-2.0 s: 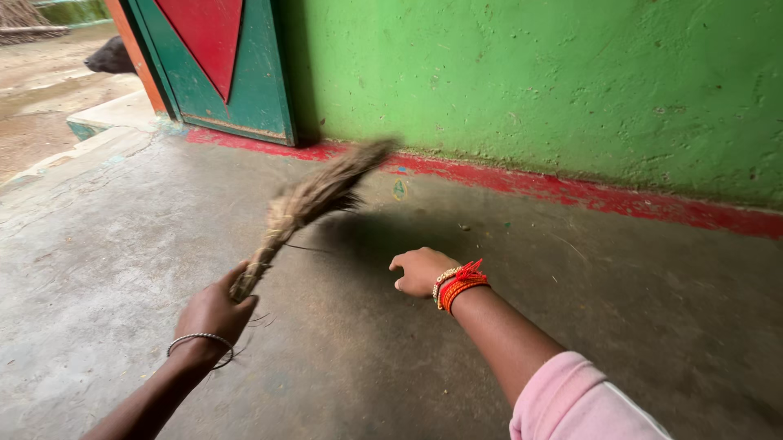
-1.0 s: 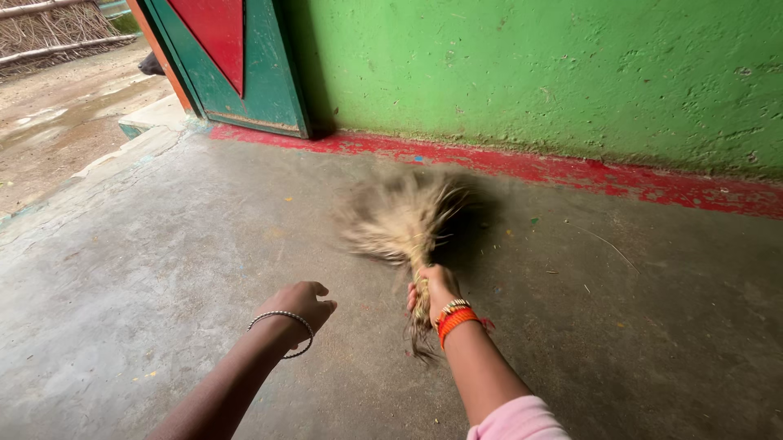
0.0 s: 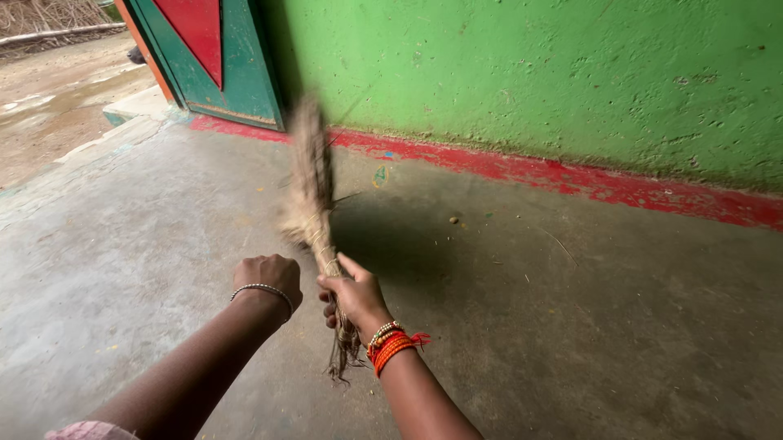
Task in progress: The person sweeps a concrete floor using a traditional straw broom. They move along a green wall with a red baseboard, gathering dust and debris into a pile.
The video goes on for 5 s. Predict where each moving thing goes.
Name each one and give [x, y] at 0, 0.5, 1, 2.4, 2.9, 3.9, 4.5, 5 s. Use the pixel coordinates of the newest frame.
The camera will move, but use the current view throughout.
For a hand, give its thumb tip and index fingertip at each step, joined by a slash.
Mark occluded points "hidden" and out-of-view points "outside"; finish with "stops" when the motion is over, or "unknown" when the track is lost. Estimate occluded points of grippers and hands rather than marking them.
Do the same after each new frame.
straw hand broom: [317, 226] [359, 179] [419, 241] [343, 164] [275, 173] [432, 219] [369, 225] [364, 144]
left hand: [285, 286]/[276, 296] [250, 219]/[244, 225] [291, 227]/[292, 227] [257, 203]/[261, 205] [283, 217]/[284, 222] [289, 210]/[288, 210] [293, 208]/[293, 208] [299, 205]/[298, 206]
right hand: [327, 283]/[345, 258] [356, 222]/[360, 207] [422, 266]/[422, 275] [340, 186]/[343, 190] [291, 185]/[293, 191] [436, 265]/[448, 257] [401, 281]/[409, 264] [393, 186]/[392, 177]

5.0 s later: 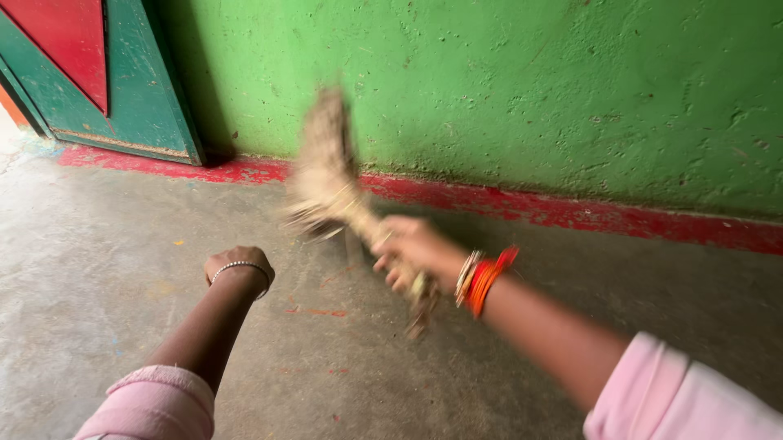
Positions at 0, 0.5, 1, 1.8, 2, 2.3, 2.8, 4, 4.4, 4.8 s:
straw hand broom: [343, 202] [443, 247] [385, 296] [250, 325] [289, 248] [225, 318] [55, 355] outside [46, 376] outside
left hand: [255, 272]/[251, 271] [274, 291]/[268, 293] [269, 336]/[259, 350] [143, 373]/[145, 376] [124, 390]/[124, 388] outside outside outside outside outside
right hand: [382, 250]/[375, 236] [463, 284]/[458, 276] [466, 313]/[451, 305] [383, 331]/[335, 315] [378, 282]/[348, 262] [297, 347]/[272, 335] [173, 355]/[122, 346] outside [219, 374]/[167, 354] outside

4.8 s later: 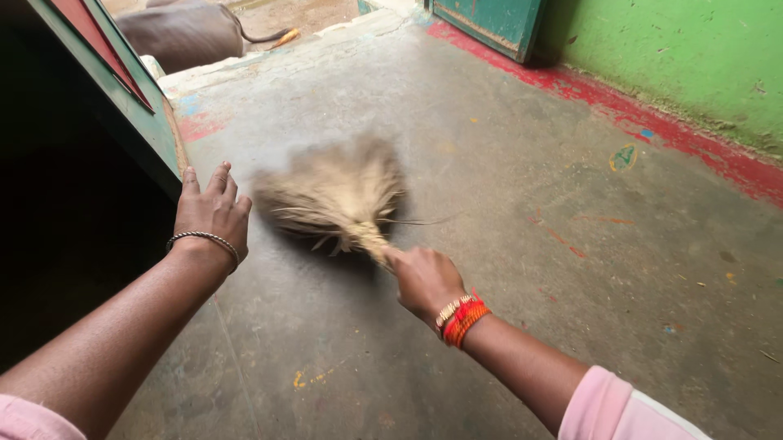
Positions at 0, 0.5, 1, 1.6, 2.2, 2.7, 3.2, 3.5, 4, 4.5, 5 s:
straw hand broom: [351, 214] [460, 201] [309, 235] [316, 283] [369, 321] [352, 356] [429, 200] [307, 240] [417, 315] [402, 362] [292, 358]
left hand: [232, 226]/[235, 199] [269, 286]/[263, 252] [305, 266]/[293, 205] [329, 244]/[314, 182] [352, 261]/[349, 196] [331, 273]/[329, 212] [431, 243]/[412, 258] [318, 283]/[276, 281] [406, 377]/[378, 340] outside/[415, 431] [337, 413]/[295, 361]
right hand: [416, 278]/[392, 259] [514, 252]/[489, 225] [397, 292]/[395, 248] [414, 355]/[397, 304] [464, 396]/[447, 348] [495, 389]/[446, 356] [474, 320]/[485, 300] [426, 364]/[425, 316] [561, 336]/[540, 300] [552, 316]/[538, 288] [632, 310]/[613, 271]

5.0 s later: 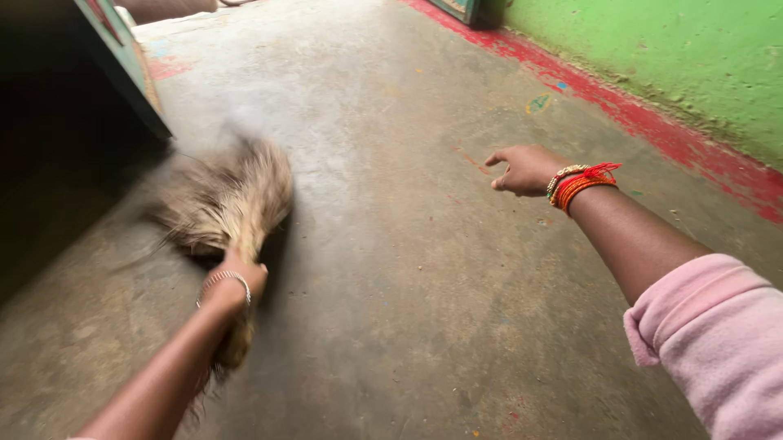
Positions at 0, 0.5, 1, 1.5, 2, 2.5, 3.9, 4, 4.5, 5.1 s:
straw hand broom: [235, 226] [417, 162] [463, 208] [415, 160] [472, 139] [539, 86] [617, 101] [582, 73] [686, 163] [659, 174]
left hand: [270, 270]/[239, 232] [391, 221]/[378, 172] [412, 259]/[415, 230] [400, 195]/[395, 194] [452, 188]/[447, 180] [477, 119]/[471, 106] [533, 144]/[552, 126] [515, 126]/[527, 111] [590, 176]/[616, 165] [573, 187]/[591, 177]
right hand: [493, 187]/[488, 164] [537, 166]/[526, 145] [575, 199]/[560, 180] [678, 223]/[667, 202] [694, 248]/[673, 225] [662, 175]/[649, 153] [628, 244]/[632, 217] [651, 247]/[657, 223] [642, 270]/[647, 250] [637, 211]/[628, 220]

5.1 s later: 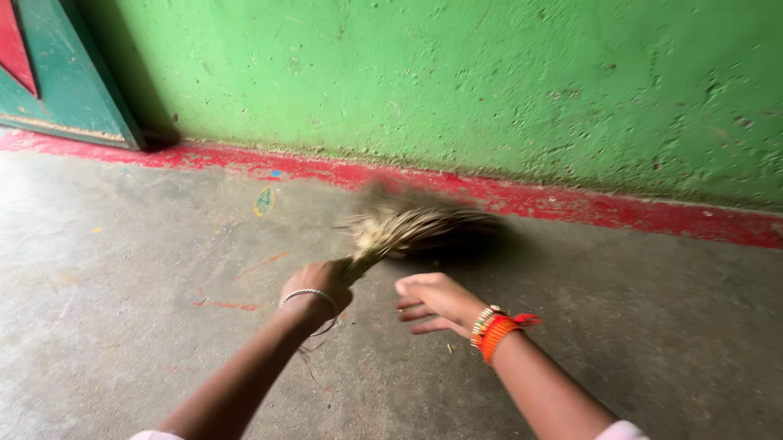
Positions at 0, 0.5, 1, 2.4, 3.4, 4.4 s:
straw hand broom: [389, 238] [279, 255] [366, 284] [453, 257] [329, 358] [394, 275]
left hand: [337, 290]/[345, 267] [186, 241]/[209, 252] [218, 299]/[196, 284] [282, 288]/[273, 247] [314, 271]/[302, 227] [274, 328]/[247, 299]
right hand: [397, 286]/[395, 288] [287, 293]/[286, 307] [361, 318]/[373, 302] [489, 277]/[500, 286] [372, 367]/[365, 352] [442, 299]/[429, 298]

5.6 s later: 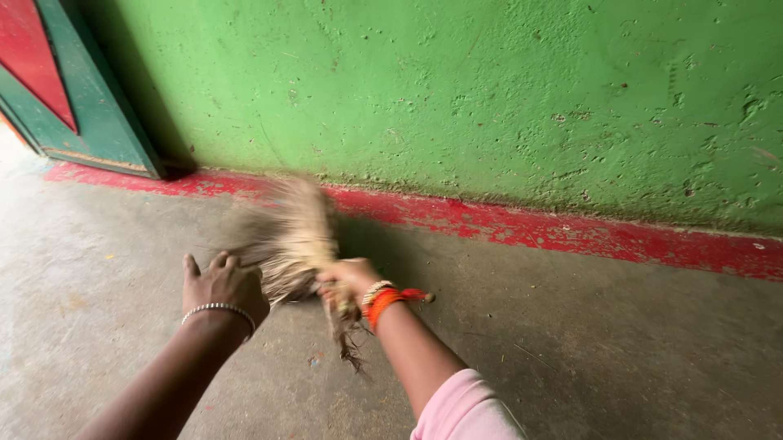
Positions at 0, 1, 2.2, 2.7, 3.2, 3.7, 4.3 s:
straw hand broom: [306, 257] [494, 251] [457, 295] [367, 379] [374, 302] [479, 198] [484, 237]
left hand: [268, 291]/[253, 282] [264, 315]/[261, 314] [246, 313]/[240, 304] [316, 299]/[328, 245] [319, 299]/[322, 249] [325, 279]/[299, 245] [320, 294]/[301, 261]
right hand: [323, 271]/[322, 274] [472, 290]/[492, 268] [472, 347]/[478, 317] outside/[431, 428] [410, 377]/[414, 337] [462, 233]/[470, 246] [468, 269]/[469, 267]

